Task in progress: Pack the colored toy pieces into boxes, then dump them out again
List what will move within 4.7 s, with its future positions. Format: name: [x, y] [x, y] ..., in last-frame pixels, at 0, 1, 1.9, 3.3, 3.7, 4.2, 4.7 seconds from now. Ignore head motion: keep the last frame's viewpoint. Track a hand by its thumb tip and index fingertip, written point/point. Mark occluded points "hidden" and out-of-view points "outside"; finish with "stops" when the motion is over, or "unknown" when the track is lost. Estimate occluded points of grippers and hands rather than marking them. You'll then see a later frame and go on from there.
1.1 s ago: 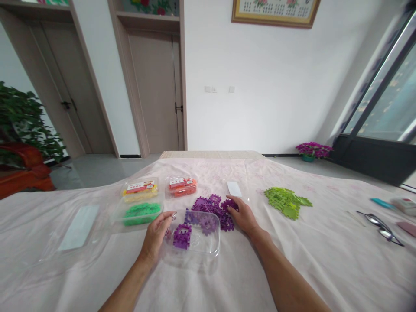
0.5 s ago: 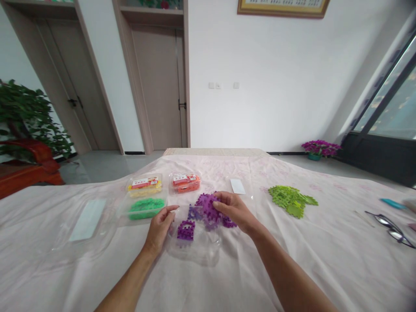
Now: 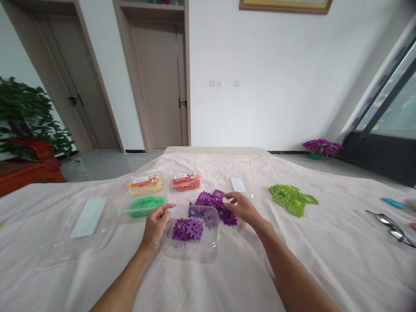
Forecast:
purple gear toy piece: [224, 209] [225, 210] [227, 208] [230, 199] [210, 212] [205, 230] [204, 226]
right hand: [226, 205]/[223, 197] [229, 206]/[226, 204] [228, 211]/[226, 208] [232, 202]/[228, 194] [214, 212]/[206, 206] [207, 229]/[206, 235] [228, 217]/[227, 206]

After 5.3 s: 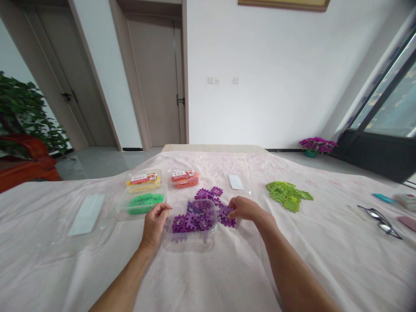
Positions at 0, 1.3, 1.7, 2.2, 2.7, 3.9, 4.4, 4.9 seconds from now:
clear plastic box: [190, 224] hidden [193, 225] [187, 220] [190, 215] [195, 211] stops
bunch of purple toy pieces: [228, 216] [190, 215] [196, 219] [196, 219] hidden hidden hidden hidden
right hand: [231, 218]/[230, 211] [198, 207]/[194, 202] [223, 187]/[219, 185] [209, 209]/[204, 196] [214, 195]/[213, 187] [218, 196]/[217, 189] stops

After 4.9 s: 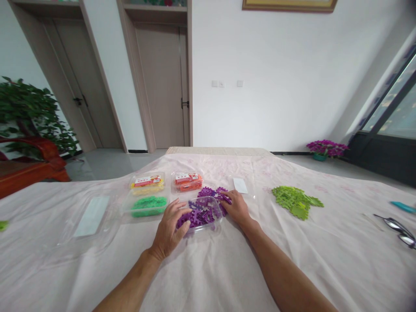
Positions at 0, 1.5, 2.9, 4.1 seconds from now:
right hand: [223, 200]/[221, 194] [218, 200]/[217, 191] [222, 217]/[219, 208] [222, 190]/[223, 187]

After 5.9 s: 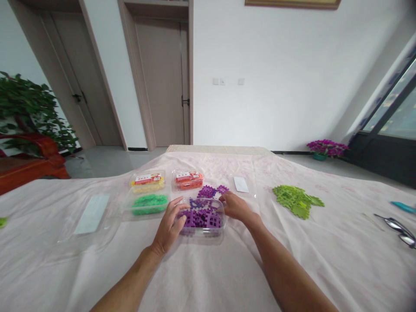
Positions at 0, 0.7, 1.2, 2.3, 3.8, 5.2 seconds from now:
clear plastic box: [201, 219] [202, 219] [202, 219] [200, 218] [193, 215] [194, 215]
purple gear toy piece: [222, 190] [223, 190] [225, 190] [199, 211] hidden hidden
bunch of purple toy pieces: [207, 192] [207, 192] [207, 192] [207, 192] [217, 194] [219, 200]
left hand: [184, 216]/[189, 208] [186, 215]/[190, 207] [184, 213]/[189, 205] [188, 220]/[195, 214] [191, 222]/[192, 226] [192, 222]/[193, 220]
right hand: [219, 209]/[220, 203] [222, 195]/[226, 185] [223, 191]/[225, 186] [200, 209]/[193, 209] [212, 198]/[208, 194] [220, 197]/[219, 195]

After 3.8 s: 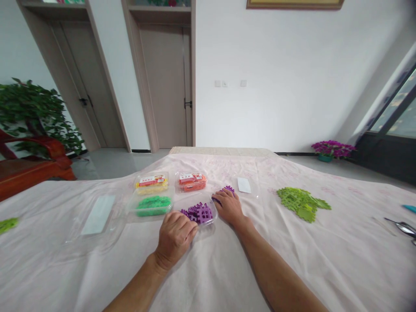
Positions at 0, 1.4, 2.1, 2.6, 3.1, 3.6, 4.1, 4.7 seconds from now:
bunch of purple toy pieces: [220, 196] [223, 202] [208, 203] [206, 209] stops
purple gear toy piece: [228, 190] [228, 190] [228, 190] [228, 190] [228, 190] [228, 192] [225, 196] [224, 197]
clear lid with white label: [244, 185] [244, 185] [244, 185] [244, 185] [244, 185] [244, 185] [237, 186] [235, 186]
left hand: [195, 224]/[197, 229] [196, 224]/[197, 222] [195, 223]/[194, 210] [196, 224]/[199, 217] stops
right hand: [215, 200]/[212, 196] [224, 199]/[223, 197] [211, 195]/[211, 196] [208, 197]/[206, 195] [207, 209]/[205, 213] [231, 196]/[228, 192] [230, 196]/[228, 197] [228, 200]/[227, 193]

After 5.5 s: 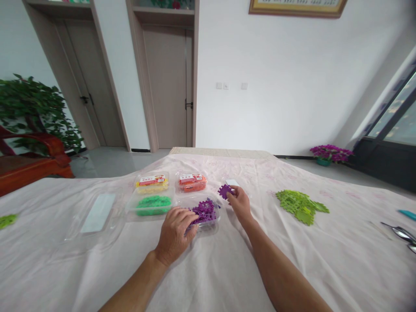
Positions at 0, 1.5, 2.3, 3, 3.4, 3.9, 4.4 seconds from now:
purple gear toy piece: [226, 192] [196, 209] stops
right hand: [228, 193]/[229, 187] [201, 214]/[195, 209] [220, 206]/[215, 203] [215, 209]/[213, 211] [212, 212]/[209, 210] [214, 210]/[212, 208] [220, 206]/[216, 202]

